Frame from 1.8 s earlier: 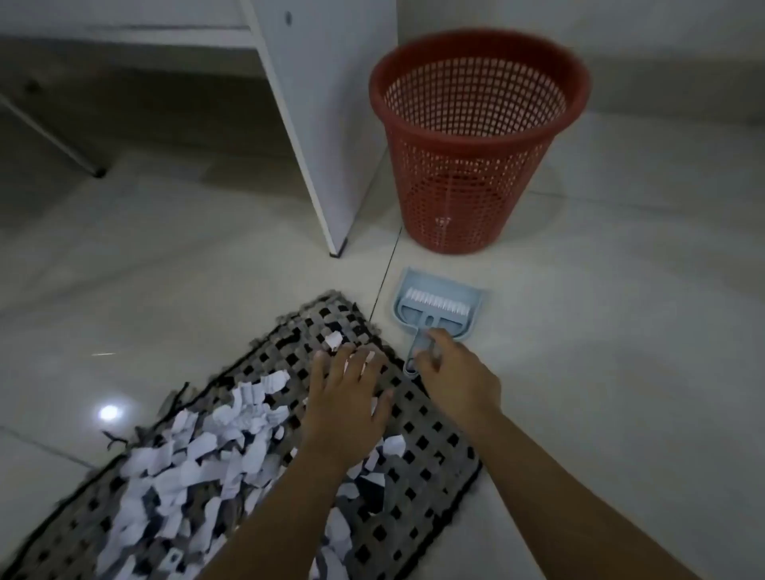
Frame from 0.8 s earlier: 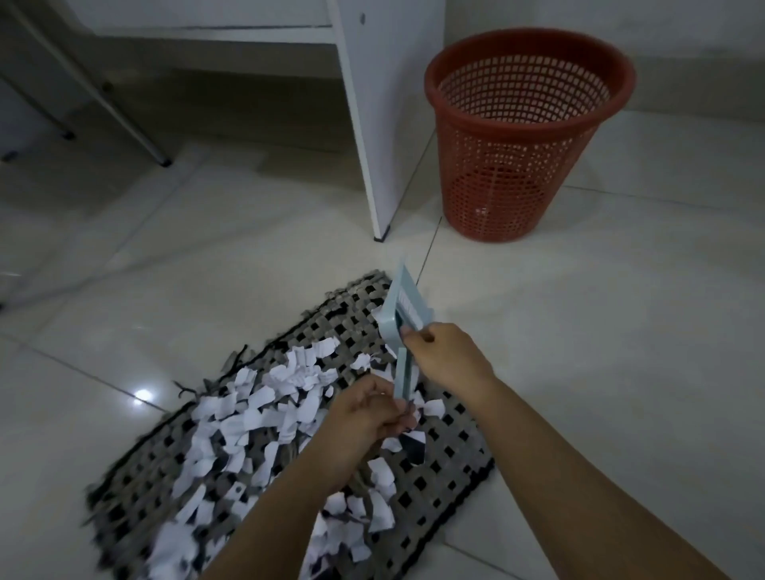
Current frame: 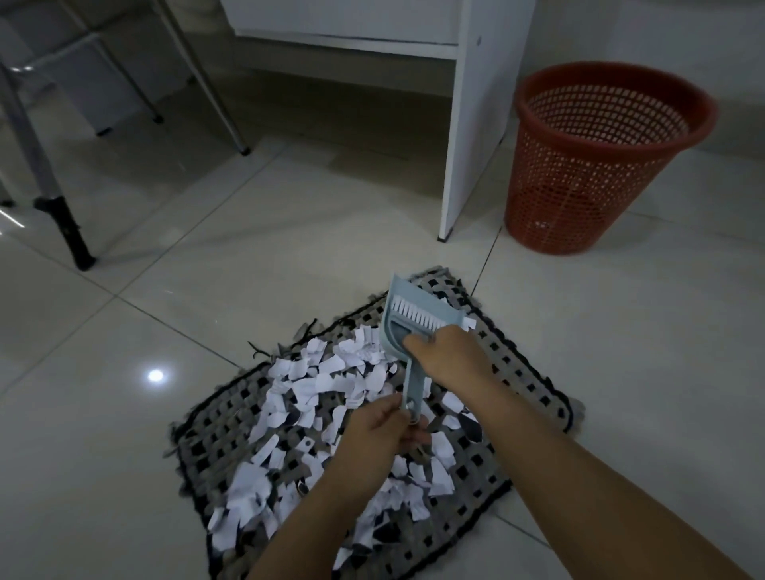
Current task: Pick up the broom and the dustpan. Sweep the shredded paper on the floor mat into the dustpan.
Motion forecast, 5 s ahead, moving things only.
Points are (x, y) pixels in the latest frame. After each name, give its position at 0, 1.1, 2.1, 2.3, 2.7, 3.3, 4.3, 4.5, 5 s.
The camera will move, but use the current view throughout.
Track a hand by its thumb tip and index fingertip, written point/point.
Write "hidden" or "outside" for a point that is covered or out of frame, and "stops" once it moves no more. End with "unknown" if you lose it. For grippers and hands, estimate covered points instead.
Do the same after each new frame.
small light-blue dustpan: (416, 311) (308, 348) (196, 447) (201, 445) (203, 466) (234, 470) (222, 482) (204, 479) (206, 476)
small light-blue hand brush: (414, 325) (428, 321) (367, 311) (370, 313) (356, 320) (387, 349) (298, 363) (290, 337) (260, 418)
pile of shredded white paper: (329, 425) (329, 425) (329, 425) (329, 425) (352, 428) (350, 440) (301, 461) (304, 450) (274, 471)
left hand: (405, 409)/(426, 406) (226, 394)/(259, 369) (136, 469)/(138, 477) (139, 471)/(148, 475) (144, 472)/(154, 480) (177, 481)/(187, 488) (169, 499)/(179, 502) (150, 501)/(160, 506) (150, 503)/(158, 512)
right hand: (405, 337)/(432, 362) (433, 317)/(405, 335) (396, 313)/(394, 314) (398, 310)/(391, 306) (363, 327)/(372, 334) (391, 351)/(406, 375) (294, 341)/(310, 360) (289, 331)/(307, 341) (265, 405)/(282, 416)

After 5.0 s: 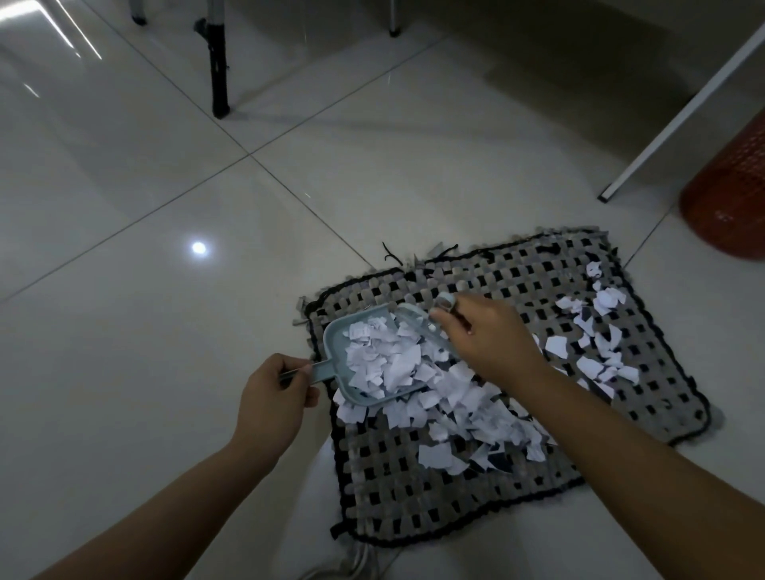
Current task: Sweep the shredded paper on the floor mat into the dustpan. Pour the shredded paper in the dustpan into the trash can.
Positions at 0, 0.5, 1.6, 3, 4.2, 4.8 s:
small light-blue dustpan: (368, 358) (371, 363) (388, 370) (392, 375) (474, 289) outside
small light-blue hand brush: (428, 322) (422, 316) (524, 407) (451, 343) (634, 248) outside
pile of shredded white paper: (412, 373) (411, 376) (420, 377) (406, 370) (456, 282) (750, 134)
left hand: (303, 363)/(310, 372) (302, 362)/(311, 369) (320, 349)/(331, 359) (323, 360)/(328, 372) (394, 285)/(400, 294) outside
right hand: (435, 311)/(446, 326) (426, 311)/(438, 326) (536, 409)/(529, 437) (462, 341)/(464, 357) (677, 218)/(672, 262) outside

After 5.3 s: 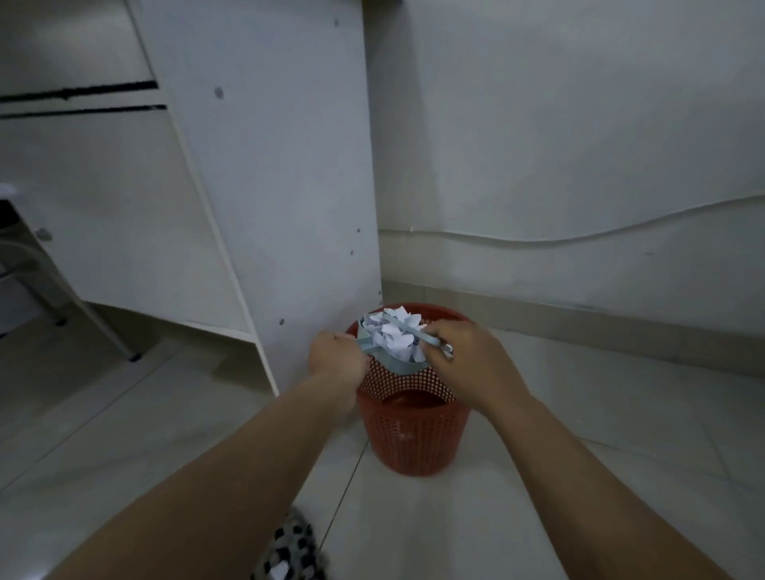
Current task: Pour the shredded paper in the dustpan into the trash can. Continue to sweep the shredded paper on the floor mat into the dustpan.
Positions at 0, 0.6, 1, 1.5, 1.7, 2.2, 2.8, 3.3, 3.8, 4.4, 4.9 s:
small light-blue dustpan: (392, 347) (400, 343) (391, 348) (164, 541) outside outside outside outside outside outside outside
small light-blue hand brush: (415, 332) (428, 362) (434, 372) (246, 564) outside outside outside outside outside outside outside
pile of shredded white paper: (394, 331) (399, 378) outside outside outside outside outside outside outside outside outside
left hand: (345, 346)/(356, 344) (371, 349)/(378, 347) (354, 348)/(362, 344) outside outside outside outside outside outside outside outside
right hand: (427, 344)/(424, 348) (447, 371)/(446, 373) (452, 381)/(454, 385) (267, 556)/(279, 550) outside outside outside outside outside outside outside

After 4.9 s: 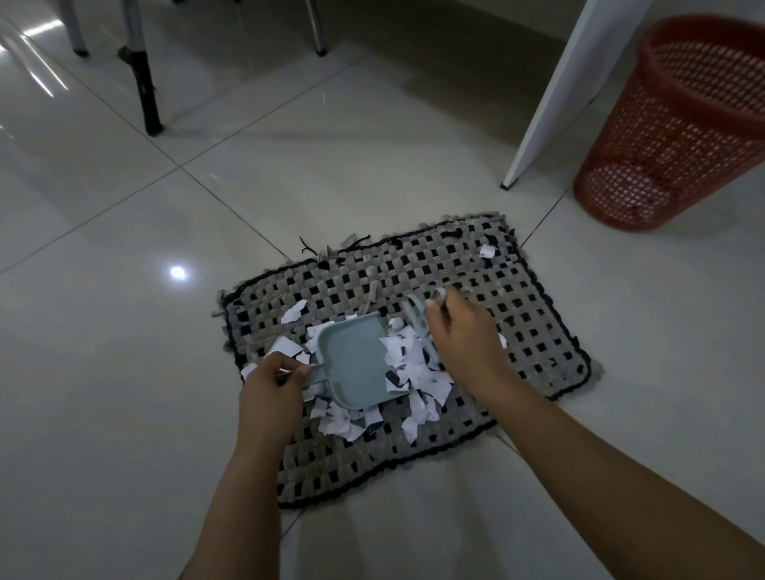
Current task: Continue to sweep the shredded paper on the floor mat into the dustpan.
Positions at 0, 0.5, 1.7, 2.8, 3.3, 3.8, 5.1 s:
small light-blue dustpan: (355, 362) (353, 367) (354, 379) (356, 379) (359, 359) (430, 311) (275, 412)
small light-blue hand brush: (418, 321) (424, 313) (393, 336) (426, 319) (434, 304) (488, 228) (349, 267)
pile of shredded white paper: (412, 371) (398, 368) (372, 381) (369, 379) (368, 362) (422, 327) (280, 420)
left hand: (299, 364)/(305, 375) (299, 375)/(303, 388) (300, 386)/(303, 402) (303, 385)/(303, 403) (303, 373)/(306, 387) (385, 322)/(391, 334) (219, 483)/(224, 484)
right hand: (431, 303)/(435, 317) (422, 316)/(427, 327) (410, 312)/(412, 329) (431, 313)/(434, 326) (460, 274)/(459, 294) (500, 219)/(501, 226) (349, 246)/(360, 252)

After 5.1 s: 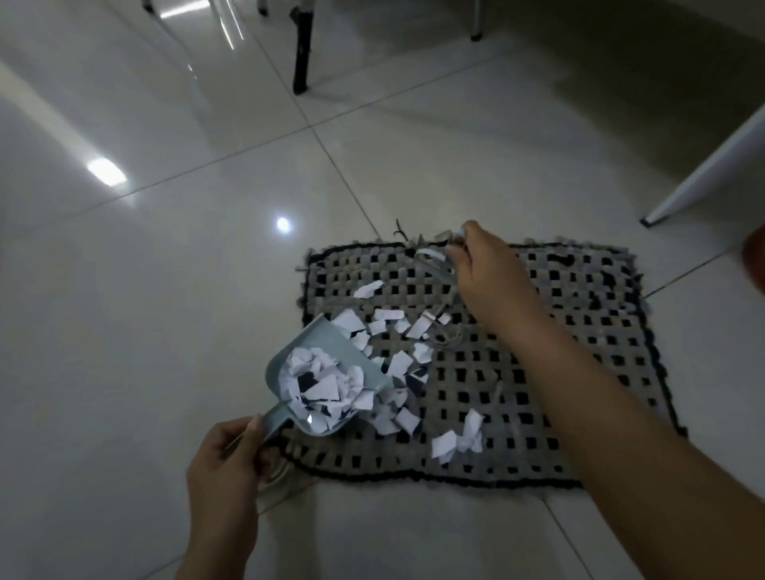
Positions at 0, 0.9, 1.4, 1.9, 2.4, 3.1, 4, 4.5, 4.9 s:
small light-blue dustpan: (323, 378) (281, 411) (282, 412) (294, 415) (302, 416) (305, 415) (304, 414) (308, 419) (307, 428)
small light-blue hand brush: (439, 261) (320, 303) (342, 364) (408, 324) (353, 371) (351, 366) (385, 338) (358, 362) (435, 385)
pile of shredded white paper: (325, 385) (283, 417) (289, 415) (322, 409) (306, 423) (303, 424) (318, 413) (315, 423) (321, 422)
left hand: (256, 422)/(260, 425) (221, 449)/(223, 459) (221, 442)/(223, 453) (229, 433)/(230, 444) (237, 438)/(235, 449) (239, 434)/(236, 447) (238, 428)/(235, 441) (239, 432)/(235, 445) (238, 441)/(235, 455)
right hand: (445, 240)/(455, 249) (345, 298)/(337, 304) (365, 348)/(361, 355) (412, 313)/(419, 315) (369, 334)/(374, 354) (361, 332)/(370, 355) (404, 305)/(407, 326) (363, 336)/(367, 349) (464, 344)/(462, 368)

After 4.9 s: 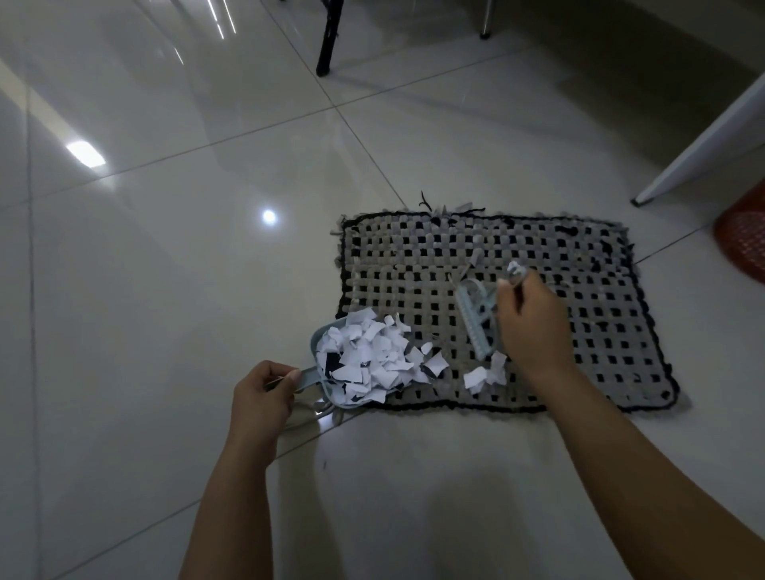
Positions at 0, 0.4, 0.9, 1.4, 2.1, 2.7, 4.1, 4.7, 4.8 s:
small light-blue dustpan: (357, 362) (357, 364) (358, 366) (359, 365) (356, 366) (352, 367) (341, 372) (465, 283) (521, 259)
small light-blue hand brush: (479, 313) (502, 355) (413, 327) (432, 291) (420, 303) (397, 319) (410, 319) (491, 259) (546, 237)
pile of shredded white paper: (369, 358) (369, 359) (368, 361) (367, 360) (362, 362) (358, 361) (345, 366) (467, 281) (521, 256)
left hand: (295, 374)/(297, 382) (297, 380)/(300, 387) (300, 387)/(303, 395) (300, 383)/(304, 391) (300, 385)/(302, 393) (292, 390)/(296, 398) (279, 399)/(281, 406) (424, 290)/(431, 300) (473, 263)/(479, 275)
right hand: (505, 278)/(503, 297) (522, 327)/(525, 346) (420, 304)/(422, 320) (432, 286)/(433, 290) (423, 289)/(429, 302) (412, 296)/(420, 314) (425, 294)/(434, 317) (519, 280)/(511, 282) (571, 268)/(558, 269)

